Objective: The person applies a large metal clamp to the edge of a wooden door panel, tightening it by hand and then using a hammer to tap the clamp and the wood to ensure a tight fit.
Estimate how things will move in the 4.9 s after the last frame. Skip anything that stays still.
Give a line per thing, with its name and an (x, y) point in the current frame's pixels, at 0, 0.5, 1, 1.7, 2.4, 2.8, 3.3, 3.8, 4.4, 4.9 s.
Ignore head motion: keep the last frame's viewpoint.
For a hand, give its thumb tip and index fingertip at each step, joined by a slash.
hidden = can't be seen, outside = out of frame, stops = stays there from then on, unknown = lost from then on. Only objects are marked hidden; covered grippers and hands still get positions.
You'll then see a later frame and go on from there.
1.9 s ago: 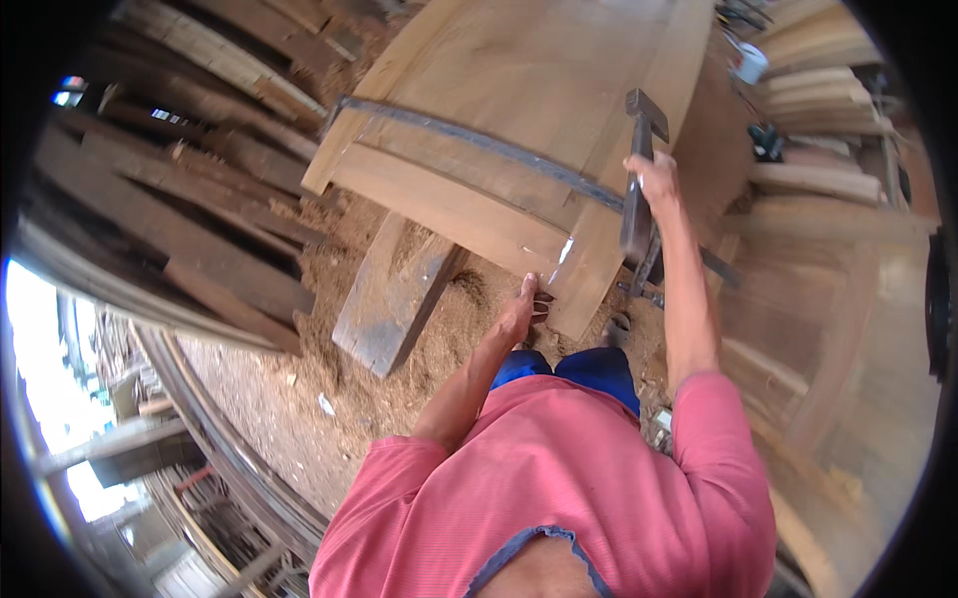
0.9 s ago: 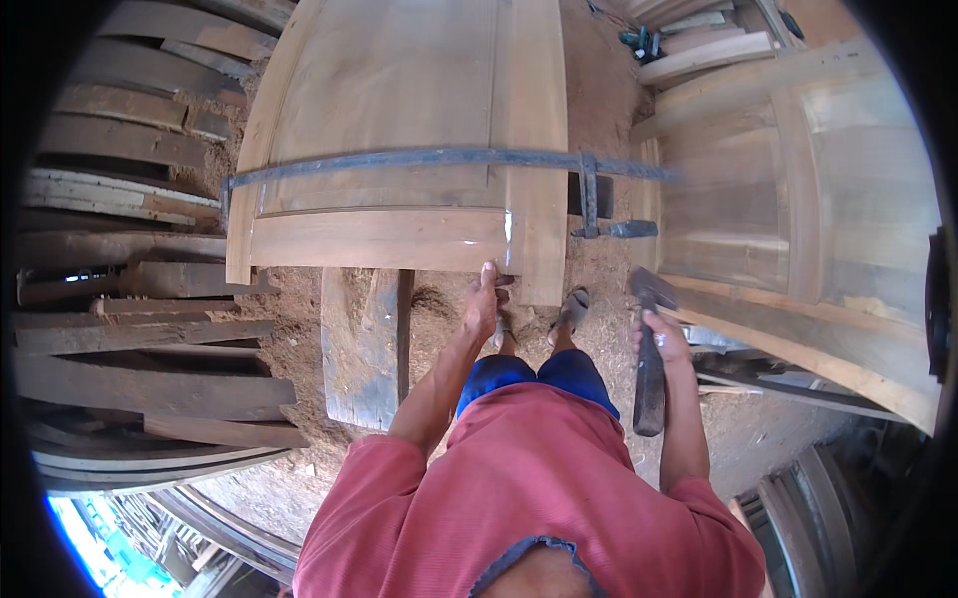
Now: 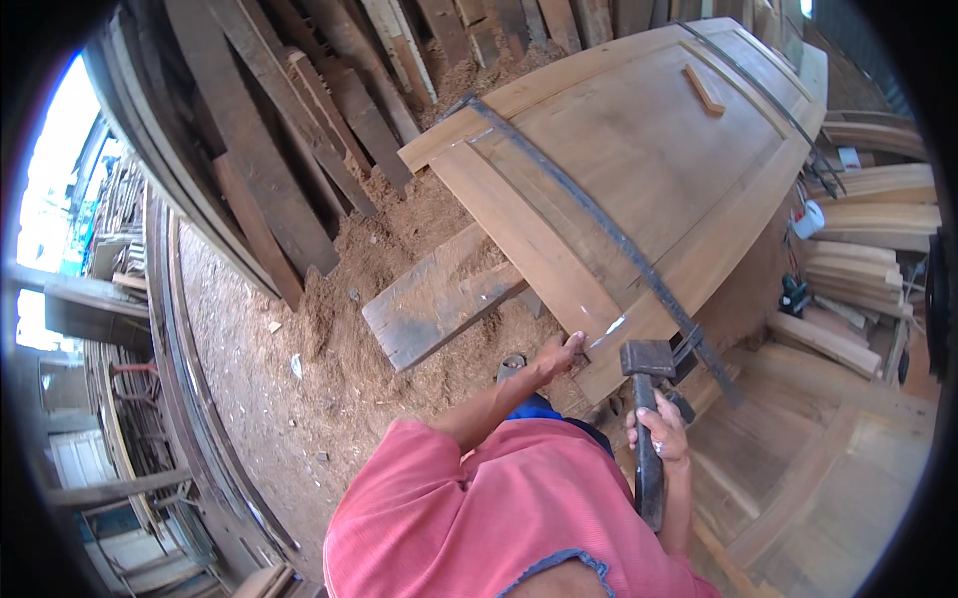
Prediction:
hammer with square head and dark handle: (645, 407) (600, 357) (484, 331) (477, 324) (517, 334) (515, 341) (514, 341) (512, 347) (486, 352) (481, 336)
left hand: (578, 332)/(578, 345) (560, 342)/(550, 347) (399, 292)/(391, 283) (400, 289)/(398, 286) (189, 220)/(183, 224) (261, 161)/(259, 156) (299, 218)/(300, 215) (306, 226)/(311, 223) (346, 185)/(351, 183) (413, 170)/(420, 146)
right hand: (639, 409)/(634, 391) (587, 362)/(582, 347) (473, 322)/(476, 322) (455, 330)/(496, 308) (489, 354)/(524, 339) (492, 365)/(528, 352) (493, 360)/(530, 347) (488, 357)/(519, 361) (460, 351)/(479, 356) (453, 344)/(479, 357)

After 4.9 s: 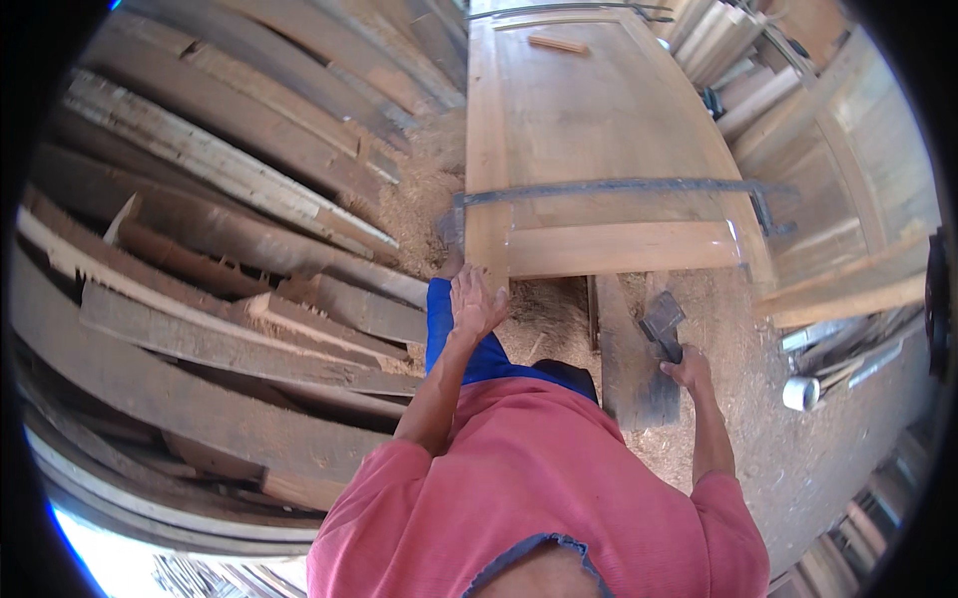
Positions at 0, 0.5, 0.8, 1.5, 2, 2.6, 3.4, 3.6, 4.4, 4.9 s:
hammer with square head and dark handle: (669, 341) (668, 359) (668, 359) (677, 357) (678, 355) (678, 354) (673, 356) (673, 353) (672, 353) (641, 374)
left hand: (499, 293)/(480, 269) (507, 294)/(485, 268) (498, 297)/(480, 270) (495, 291)/(471, 260) (494, 291)/(473, 256) (493, 292)/(472, 257) (482, 286)/(460, 255) (482, 282)/(461, 251) (482, 281)/(460, 251) (477, 269)/(471, 246)
right hand: (664, 367)/(681, 354) (661, 373)/(678, 360) (659, 375)/(678, 360) (669, 379)/(686, 366) (672, 376)/(687, 365) (670, 377)/(684, 361) (660, 372)/(677, 356) (660, 369)/(677, 353) (661, 366)/(678, 352) (621, 368)/(635, 374)

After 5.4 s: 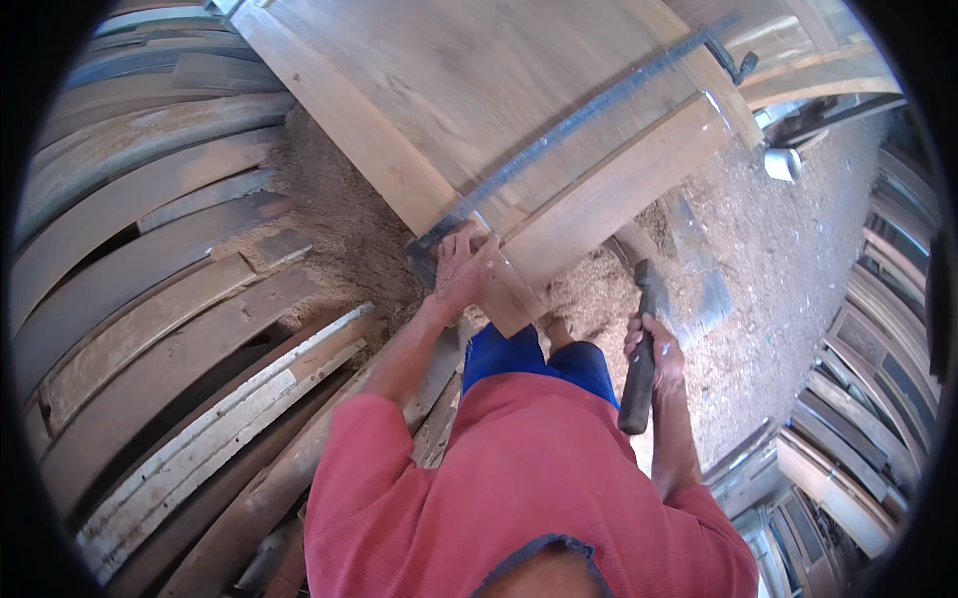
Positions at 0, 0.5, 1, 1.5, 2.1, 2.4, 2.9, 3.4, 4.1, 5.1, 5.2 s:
hammer with square head and dark handle: (644, 338) (631, 378) (591, 320) (692, 323) (764, 292) (728, 194) (723, 190) (730, 203) (721, 237) (666, 333) (659, 340)
left hand: (488, 265)/(494, 239) (484, 258)/(498, 242) (487, 259)/(497, 242) (627, 183)/(625, 146) (624, 183)/(624, 148) (623, 180)/(624, 147) (626, 178)/(628, 145) (627, 176)/(624, 144) (628, 173)/(623, 143) (514, 275)/(438, 278) (515, 274)/(439, 278)
right hand: (648, 313)/(636, 318) (645, 360)/(625, 362) (584, 297)/(578, 307) (691, 306)/(675, 304) (765, 281)/(757, 280) (707, 192)/(698, 199) (705, 187)/(698, 193) (713, 199)/(704, 204) (696, 247)/(694, 253) (676, 320)/(653, 323) (668, 323)/(646, 327)

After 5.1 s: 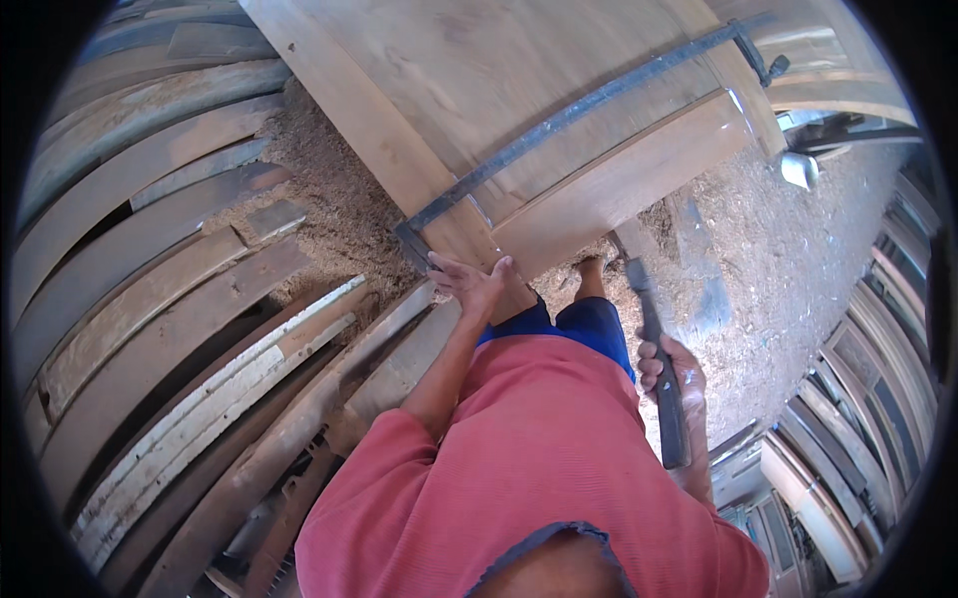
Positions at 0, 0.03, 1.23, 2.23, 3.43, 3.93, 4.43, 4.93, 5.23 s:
hammer with square head and dark handle: (656, 347) (648, 354) (605, 230) stops
long metal bar clamp: (576, 109) (576, 109) (576, 109) (576, 109) (576, 109) (576, 109) (576, 78) (583, 101) (585, 98)
right hand: (669, 331)/(644, 330) (660, 333)/(637, 333) (586, 238)/(599, 227) (714, 408)/(713, 405) (799, 200)/(797, 189) (775, 87)/(764, 55) (755, 72)/(750, 61) (761, 85)/(755, 81) (766, 86)/(755, 73)

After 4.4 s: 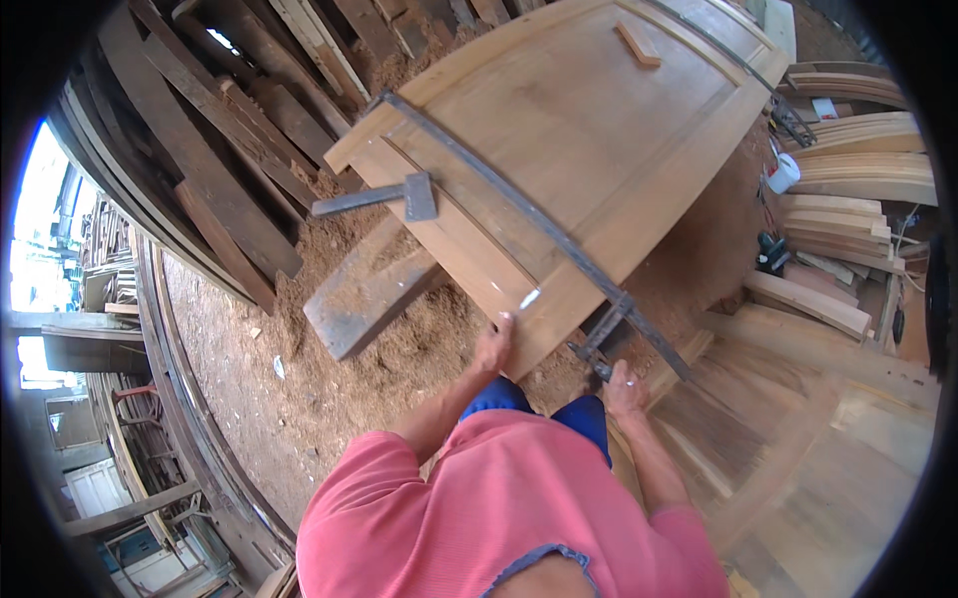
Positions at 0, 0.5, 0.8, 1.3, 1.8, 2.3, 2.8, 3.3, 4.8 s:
hammer with square head and dark handle: (382, 196) (382, 196) (382, 196) (382, 196) (382, 196) (382, 196) (382, 196) (382, 196) (404, 215)
long metal bar clamp: (554, 232) (553, 242) (552, 240) (550, 240) (553, 240) (548, 252) (552, 240) (547, 232) (497, 162)
left hand: (507, 314)/(507, 320) (499, 314)/(502, 327) (498, 312)/(501, 322) (499, 317)/(499, 329) (497, 315)/(500, 326) (497, 317)/(501, 328) (452, 345)/(470, 342) (615, 367)/(623, 366) (389, 251)/(384, 240)
right hand: (613, 381)/(623, 373) (600, 391)/(604, 387) (599, 390)/(610, 376) (604, 393)/(607, 381) (599, 391)/(610, 365) (601, 399)/(609, 372) (600, 387)/(611, 374) (613, 392)/(615, 374) (440, 298)/(451, 291)

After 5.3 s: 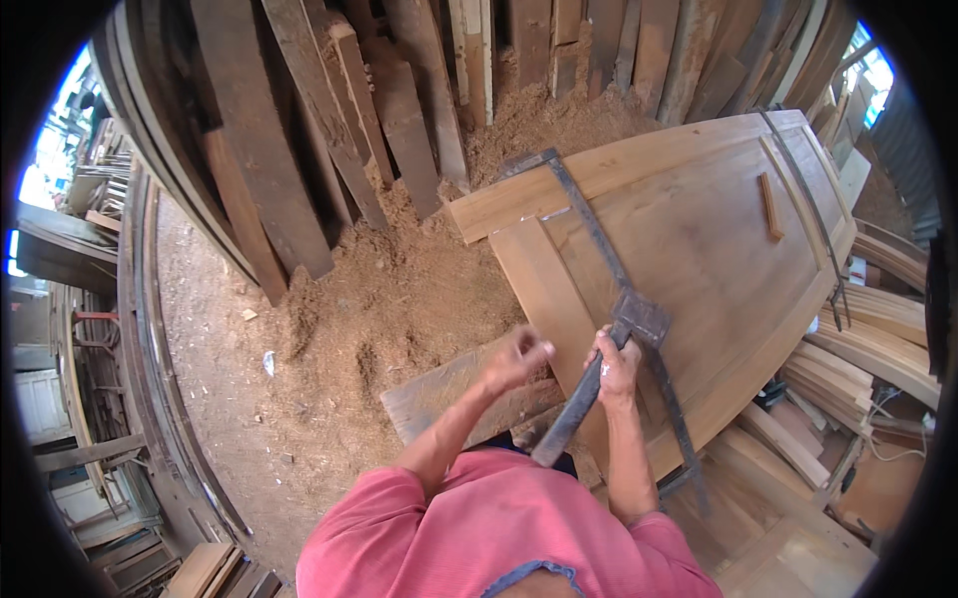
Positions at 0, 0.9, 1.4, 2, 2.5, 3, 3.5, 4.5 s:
hammer with square head and dark handle: (603, 366) (480, 104) (502, 165) (571, 242) (614, 550) (573, 538) (579, 553) (698, 522)
left hand: (549, 348)/(535, 339) (520, 252)/(520, 251) (519, 255)/(519, 257) (510, 250)/(509, 249) (588, 393)/(591, 367) (619, 435)/(632, 413) (616, 433)/(629, 408) (620, 408)/(603, 389)
right hand: (601, 333)/(604, 333) (478, 123)/(483, 112) (487, 178)/(478, 166) (549, 253)/(557, 236) (630, 536)/(632, 526) (593, 527)/(591, 528) (591, 528)/(586, 527) (708, 499)/(702, 503)

